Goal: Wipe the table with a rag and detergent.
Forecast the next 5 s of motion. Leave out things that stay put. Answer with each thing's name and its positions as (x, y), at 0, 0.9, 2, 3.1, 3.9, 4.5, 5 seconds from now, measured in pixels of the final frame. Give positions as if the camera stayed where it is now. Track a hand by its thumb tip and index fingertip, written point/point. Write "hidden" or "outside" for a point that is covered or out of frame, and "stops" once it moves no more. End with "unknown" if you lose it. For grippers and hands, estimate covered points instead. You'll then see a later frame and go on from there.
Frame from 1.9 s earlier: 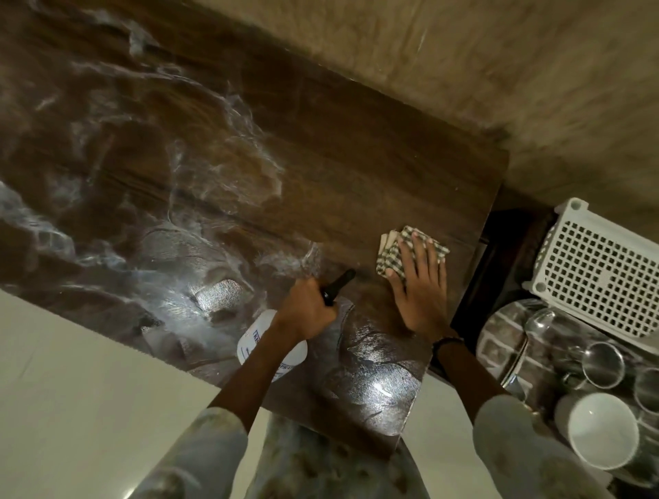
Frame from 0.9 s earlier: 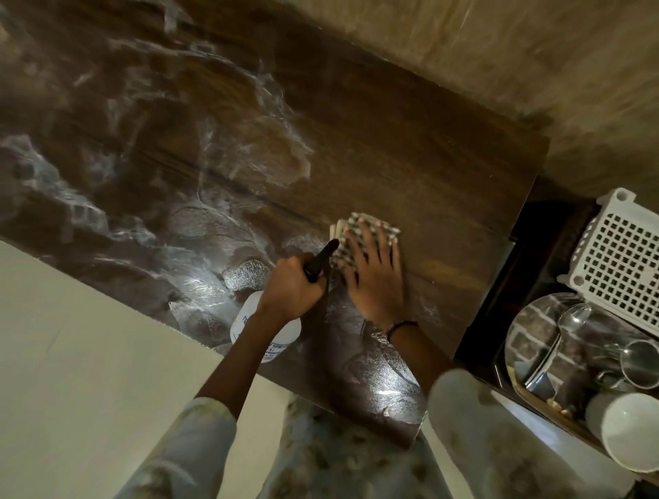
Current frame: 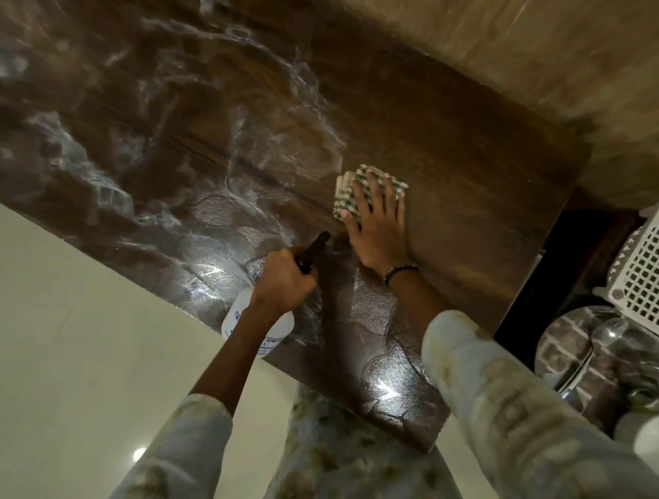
checkered rag: (369, 193) (367, 243) (426, 297) (379, 319) (333, 332) (322, 360) (339, 337)
white spray bottle with black nozzle: (267, 310) (265, 311) (291, 398) (263, 437) (240, 465) (219, 461) (205, 442)
left hand: (313, 268)/(313, 267) (311, 267)/(310, 269) (345, 361)/(349, 357) (312, 390)/(312, 391) (295, 427)/(298, 424) (264, 414)/(263, 415) (252, 396)/(249, 402)
right hand: (347, 211)/(356, 181) (359, 265)/(355, 233) (405, 313)/(415, 281) (371, 342)/(368, 308) (321, 357)/(319, 322) (310, 388)/(306, 352) (327, 362)/(327, 326)

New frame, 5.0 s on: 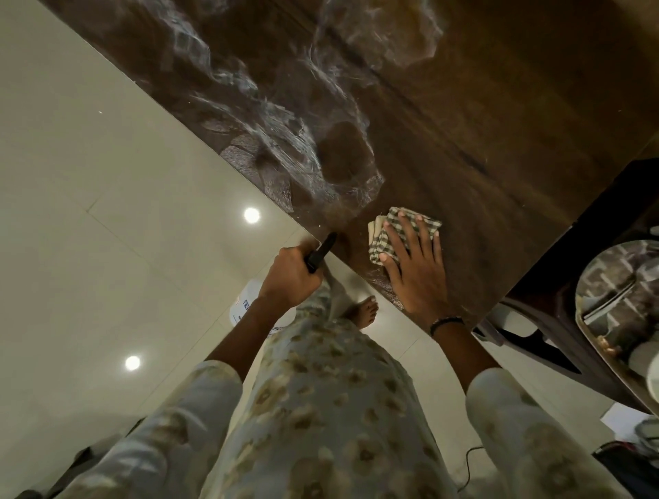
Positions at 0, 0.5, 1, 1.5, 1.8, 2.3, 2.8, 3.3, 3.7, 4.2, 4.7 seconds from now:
checkered rag: (403, 235) (344, 203) (340, 187) (339, 177) (357, 209) (392, 193) (346, 131) (334, 125) (324, 160) (356, 160) (380, 145)
white spray bottle with black nozzle: (272, 297) (259, 278) (253, 258) (257, 252) (266, 237) (297, 213) (266, 214) (242, 218) (221, 221) (246, 196) (303, 146)
left hand: (317, 269)/(315, 272) (299, 239)/(298, 243) (291, 223)/(290, 225) (294, 216)/(293, 220) (310, 202)/(308, 203) (345, 178)/(342, 182) (304, 174)/(303, 178) (276, 180)/(273, 184) (253, 179)/(252, 183) (286, 154)/(284, 158) (363, 111)/(355, 114)
right hand: (387, 255)/(391, 225) (331, 225)/(329, 193) (325, 208)/(327, 178) (325, 199)/(322, 167) (351, 229)/(346, 201) (377, 214)/(378, 183) (330, 155)/(331, 122) (318, 145)/(319, 116) (312, 180)/(310, 150) (345, 179)/(345, 150) (363, 163)/(370, 136)

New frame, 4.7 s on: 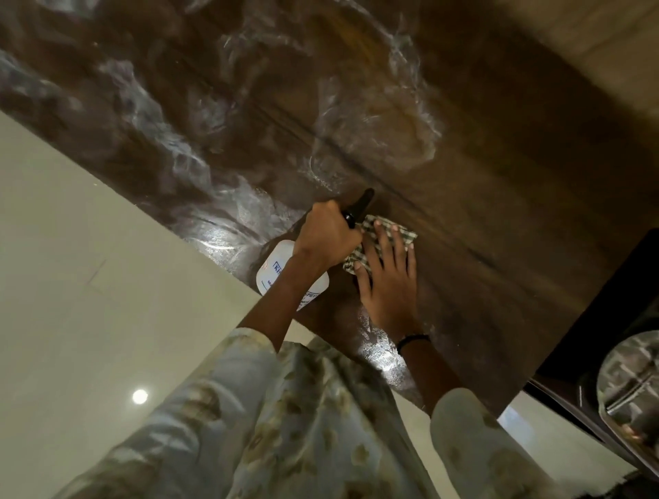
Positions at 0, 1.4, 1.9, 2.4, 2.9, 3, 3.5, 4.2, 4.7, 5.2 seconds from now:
checkered rag: (379, 244) (368, 154) (438, 158) (439, 156) (483, 48) (454, 71) (477, 22) (443, 49) (448, 66) outside
white spray bottle with black nozzle: (302, 262) (291, 214) (337, 167) (360, 127) (337, 112) (337, 110) (335, 106) (325, 105) (314, 86) (304, 53)
left hand: (359, 225)/(351, 224) (335, 167)/(332, 171) (404, 136)/(396, 139) (423, 101)/(421, 100) (390, 85)/(393, 80) (394, 80)/(395, 78) (393, 68)/(388, 72) (379, 61)/(376, 62) (368, 56)/(368, 51) (357, 13)/(353, 16)
right hand: (363, 263)/(368, 234) (344, 175)/(349, 146) (418, 172)/(429, 145) (419, 170)/(430, 142) (457, 62)/(474, 32) (434, 89)/(443, 57) (455, 34)/(471, 3) (425, 67)/(433, 35) (429, 81)/(440, 50) (435, 12)/outside

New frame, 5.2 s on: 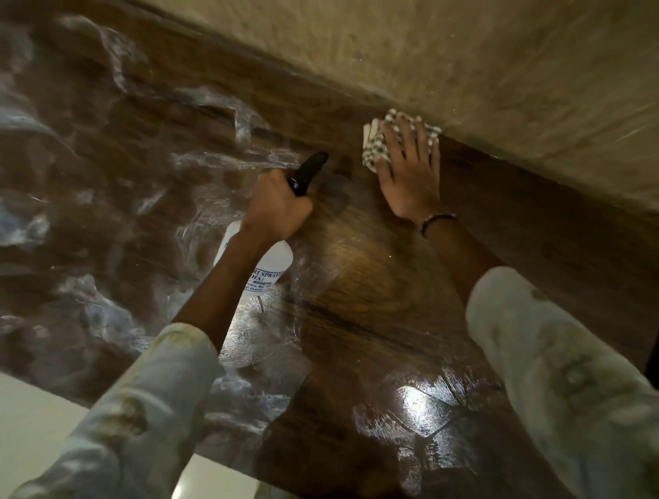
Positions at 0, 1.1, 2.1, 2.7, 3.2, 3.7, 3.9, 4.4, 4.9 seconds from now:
checkered rag: (399, 140) (364, 132) (376, 192) (317, 258) (295, 268) (281, 260) (318, 285) (344, 300) (265, 350)
white spray bottle with black nozzle: (262, 242) (250, 240) (241, 322) (212, 340) (211, 341) (210, 344) (207, 374) (207, 441) (193, 455)
left hand: (306, 194)/(302, 192) (283, 184)/(282, 187) (298, 288)/(296, 278) (261, 285)/(257, 297) (258, 287)/(255, 295) (264, 298)/(257, 304) (257, 319)/(249, 332) (259, 390)/(262, 384) (233, 391)/(233, 390)
right hand: (382, 157)/(387, 124) (353, 151)/(352, 119) (361, 212)/(362, 180) (314, 279)/(305, 249) (288, 291)/(281, 262) (269, 289)/(269, 264) (309, 306)/(305, 274) (326, 321)/(329, 287) (264, 378)/(251, 347)

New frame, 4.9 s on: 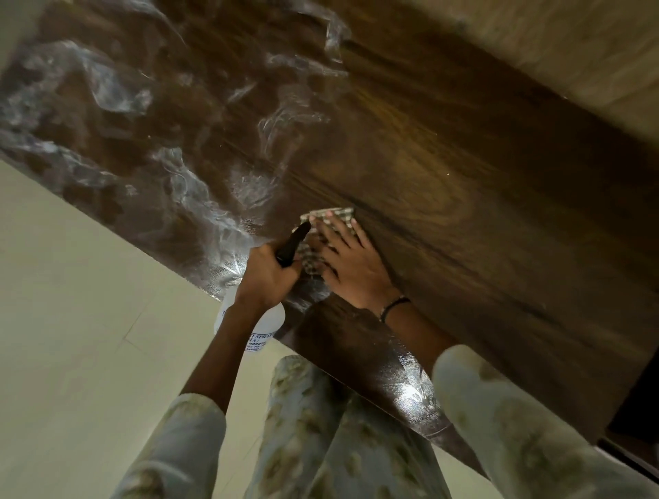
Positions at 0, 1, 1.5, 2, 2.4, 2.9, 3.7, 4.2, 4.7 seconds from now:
checkered rag: (324, 239) (284, 234) (353, 266) (318, 286) (301, 304) (280, 285) (272, 270) (204, 248) (191, 226)
white spray bottle with black nozzle: (256, 302) (198, 348) (202, 383) (191, 382) (163, 377) (152, 370) (145, 340) (125, 329) (110, 313)
left hand: (297, 259)/(296, 259) (249, 306)/(245, 313) (257, 345)/(252, 347) (242, 344)/(236, 347) (217, 325)/(208, 339) (201, 318)/(192, 331) (185, 292)/(183, 296) (160, 273)/(156, 284) (145, 260)/(146, 265)
right hand: (320, 260)/(311, 235) (273, 258)/(269, 228) (338, 284)/(343, 255) (302, 303)/(304, 274) (295, 323)/(289, 295) (277, 305)/(269, 276) (266, 289)/(260, 260) (197, 271)/(193, 246) (181, 247)/(178, 221)

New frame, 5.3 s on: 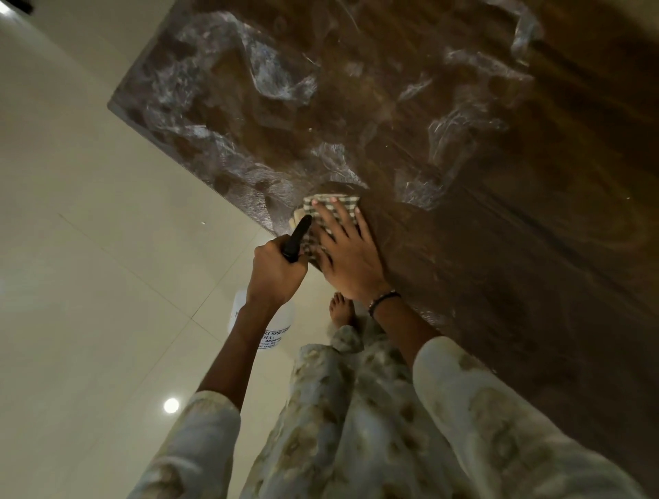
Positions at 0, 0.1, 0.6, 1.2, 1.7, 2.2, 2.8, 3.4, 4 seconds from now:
checkered rag: (325, 224) (339, 242) (440, 231) (411, 168) (424, 148) (421, 149) (482, 170) (519, 133) (498, 110)
white spray bottle with black nozzle: (266, 303) (272, 300) (346, 261) (330, 238) (322, 223) (312, 201) (363, 167) (372, 147) (366, 134)
left hand: (302, 251)/(296, 262) (312, 246)/(306, 256) (406, 227)/(400, 223) (373, 196)/(373, 199) (364, 179)/(362, 183) (359, 161)/(356, 162) (425, 145)/(422, 148) (430, 128)/(421, 126) (422, 104)/(419, 109)
right hand: (319, 246)/(312, 222) (339, 261)/(328, 238) (424, 248)/(426, 219) (395, 187)/(397, 157) (405, 166)/(409, 138) (402, 166)/(407, 137) (463, 184)/(474, 156) (496, 143)/(510, 119) (476, 121)/(487, 95)

